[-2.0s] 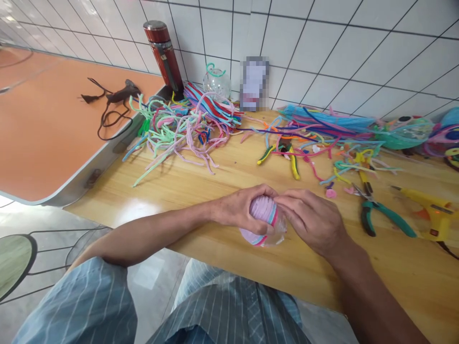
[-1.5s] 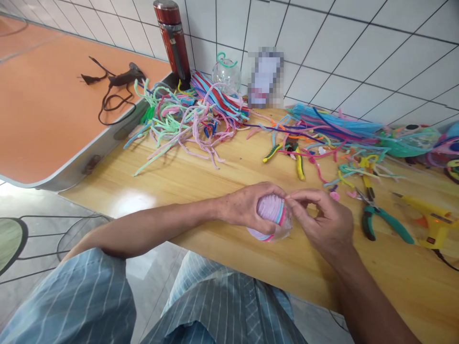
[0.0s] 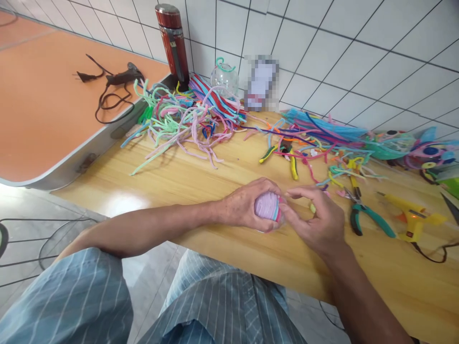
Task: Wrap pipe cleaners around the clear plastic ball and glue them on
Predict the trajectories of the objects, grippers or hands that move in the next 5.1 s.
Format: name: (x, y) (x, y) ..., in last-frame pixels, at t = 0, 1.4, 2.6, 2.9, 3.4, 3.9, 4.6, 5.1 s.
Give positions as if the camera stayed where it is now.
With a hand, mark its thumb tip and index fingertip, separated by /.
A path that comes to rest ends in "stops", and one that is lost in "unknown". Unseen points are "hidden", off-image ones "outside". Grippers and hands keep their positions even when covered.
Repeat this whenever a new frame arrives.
yellow hot glue gun: (412, 214) (419, 214) (353, 208) (330, 206) (330, 205) (330, 206) (332, 209) (440, 191)
left hand: (276, 229)/(282, 200) (273, 220)/(279, 192) (276, 220)/(279, 187) (277, 223)/(280, 189) (278, 225)/(282, 191) (277, 226)/(282, 192) (276, 225)/(284, 193) (273, 224)/(280, 192)
right hand: (284, 201)/(285, 193) (395, 203)/(413, 219) unknown

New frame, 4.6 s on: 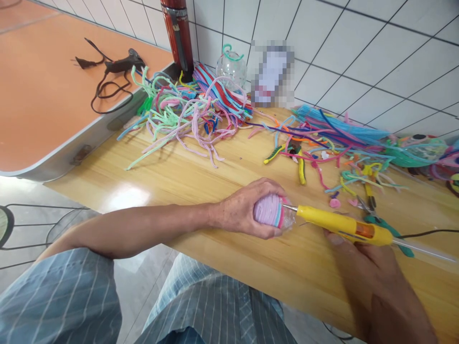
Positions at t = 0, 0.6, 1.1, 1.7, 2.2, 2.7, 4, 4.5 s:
clear plastic ball wrapped in pipe cleaners: (273, 212) (269, 211) (271, 214) (272, 211) (269, 203) (269, 209) stops
yellow hot glue gun: (347, 227) outside (450, 235) (458, 244) stops
left hand: (278, 236)/(289, 201) (274, 234)/(285, 199) (271, 232)/(284, 202) (276, 230)/(285, 196) (281, 228)/(282, 187) (269, 194)/(274, 195) (272, 202)/(274, 194) (272, 202)/(272, 192)
right hand: (323, 234)/(325, 235) (439, 219)/(427, 214) (424, 226)/(431, 244) (297, 239)/(330, 207) (258, 216)/(288, 184) (256, 217)/(286, 188) stops

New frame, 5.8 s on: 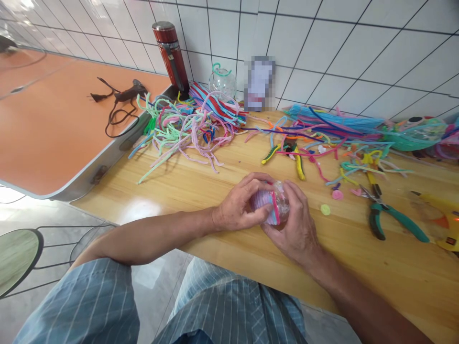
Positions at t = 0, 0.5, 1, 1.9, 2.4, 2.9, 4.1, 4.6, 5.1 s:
clear plastic ball wrapped in pipe cleaners: (270, 204) (273, 200) (273, 201) (274, 203) (271, 198) stops
green-handled needle-nose pliers: (384, 210) (384, 210) (384, 210) (384, 210) (382, 209) (387, 215) (309, 199) stops
left hand: (272, 208)/(277, 193) (283, 224)/(278, 188) (279, 215)/(279, 189) (278, 217)/(280, 194) (275, 212)/(276, 186) (277, 214)/(276, 186) stops
right hand: (261, 213)/(286, 183) (265, 212)/(287, 181) (289, 209)/(286, 194) (303, 224)/(301, 230) (363, 211)/(388, 209) (366, 217)/(380, 209) (313, 201)/(303, 193) stops

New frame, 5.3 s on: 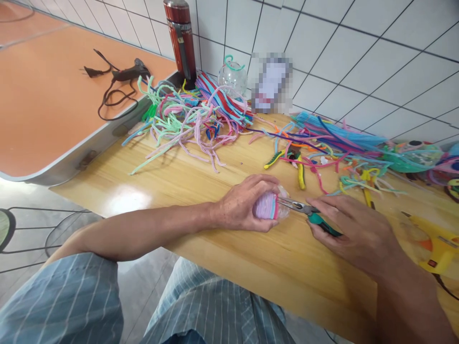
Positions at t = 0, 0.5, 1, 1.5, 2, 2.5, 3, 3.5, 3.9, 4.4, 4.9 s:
right hand: (313, 215)/(305, 205) (312, 219)/(304, 208) (315, 222)/(307, 208) (313, 222)/(305, 208) (312, 224)/(305, 210) (312, 222)/(306, 211) stops

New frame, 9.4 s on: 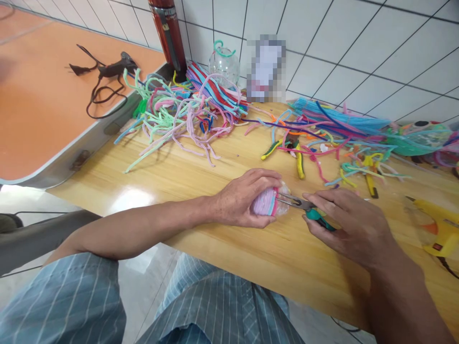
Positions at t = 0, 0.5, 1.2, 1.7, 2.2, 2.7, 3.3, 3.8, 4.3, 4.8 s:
green-handled needle-nose pliers: (310, 210) (311, 212) (310, 212) (310, 213) (310, 214) (314, 197) (394, 219) (394, 222) (395, 226) (395, 226)
left hand: (273, 222)/(287, 188) (272, 221)/(286, 187) (272, 219)/(285, 186) (273, 220)/(284, 186) (273, 221)/(285, 185) (272, 219)/(283, 186) (270, 215)/(282, 186) (271, 217)/(283, 186) (270, 219)/(286, 189) (267, 204)/(280, 192)
right hand: (311, 210)/(302, 198) (311, 211)/(303, 201) (312, 211)/(300, 200) (312, 215)/(300, 203) (312, 215)/(302, 205) (309, 201)/(309, 192) (374, 204)/(389, 216) (335, 201)/(348, 182) (271, 210)/(280, 177) (262, 211)/(277, 180)

